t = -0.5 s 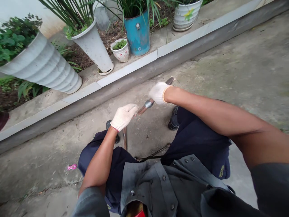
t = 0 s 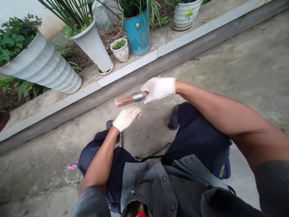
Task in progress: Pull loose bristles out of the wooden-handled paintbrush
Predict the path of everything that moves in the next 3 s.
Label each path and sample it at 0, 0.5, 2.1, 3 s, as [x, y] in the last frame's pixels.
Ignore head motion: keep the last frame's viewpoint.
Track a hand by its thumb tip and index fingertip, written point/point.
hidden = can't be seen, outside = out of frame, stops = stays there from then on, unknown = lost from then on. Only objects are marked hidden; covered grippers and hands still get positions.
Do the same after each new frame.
wooden stick with thick silver wire coil: [138, 96] [150, 94] hidden [142, 106]
short wooden stick with a little wire: [122, 139] [125, 136] [125, 134] [121, 137]
right hand: [146, 101]/[149, 98] [154, 94]/[155, 94] unknown

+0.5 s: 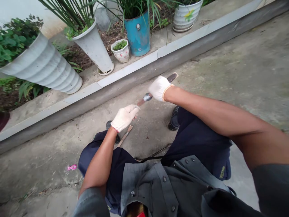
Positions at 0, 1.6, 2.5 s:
wooden stick with thick silver wire coil: [151, 95] hidden [142, 107]

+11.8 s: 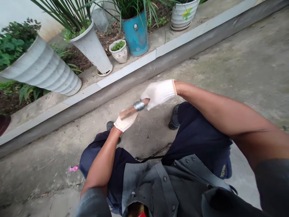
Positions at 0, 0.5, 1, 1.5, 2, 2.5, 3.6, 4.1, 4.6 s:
wooden stick with thick silver wire coil: hidden hidden [141, 106] [145, 87] [144, 112] [143, 85] [145, 91] [149, 119] [144, 89]
short wooden stick with a little wire: hidden hidden hidden hidden hidden [123, 113] [128, 109] [133, 105] [133, 104]
thin metal wire strand: hidden hidden hidden [143, 109] [136, 110] [142, 106] hidden hidden hidden
left hand: [139, 111]/[139, 113] [141, 112]/[142, 116] [141, 111]/[142, 114] [144, 114]/[145, 118] [134, 108]/[135, 113] [142, 113]/[143, 117] [140, 112]/[140, 117] [134, 109]/[135, 114] [138, 111]/[137, 115]

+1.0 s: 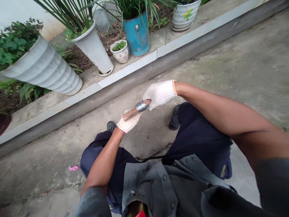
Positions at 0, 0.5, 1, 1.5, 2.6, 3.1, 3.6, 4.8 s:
wooden stick with thick silver wire coil: [142, 106] [146, 87] [144, 111] [144, 84] [146, 91] [150, 119] [145, 89] [153, 97]
short wooden stick with a little wire: hidden hidden hidden [124, 113] [129, 108] [134, 105] [134, 103] [141, 99]
thin metal wire strand: hidden [144, 109] [137, 109] [143, 105] hidden hidden hidden hidden
left hand: [142, 110]/[143, 114] [145, 114]/[145, 118] [135, 108]/[136, 112] [143, 112]/[143, 117] [141, 111]/[140, 117] [135, 108]/[136, 113] [138, 111]/[138, 115] [137, 112]/[137, 113]
right hand: [149, 107]/[152, 104] [151, 90]/[152, 88] [153, 112]/[154, 110] [150, 88]/[151, 87] [149, 96]/[149, 95] [159, 117]/[158, 114] [141, 94]/[148, 96] [152, 100]/[152, 101]

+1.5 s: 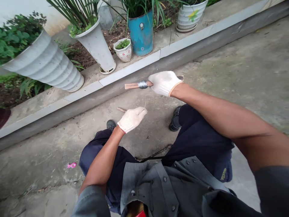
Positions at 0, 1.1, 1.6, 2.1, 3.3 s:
wooden stick with thick silver wire coil: [146, 84] [148, 91] [151, 118] [148, 88] [155, 97]
short wooden stick with a little wire: [125, 112] [131, 107] [136, 104] [136, 102] [143, 98]
left hand: [145, 112]/[145, 117] [143, 111]/[142, 116] [137, 108]/[137, 113] [140, 110]/[139, 114] [138, 111]/[138, 113]
right hand: [153, 87]/[153, 87] [151, 96]/[152, 94] [161, 117]/[160, 115] [143, 93]/[151, 95] [154, 100]/[154, 100]

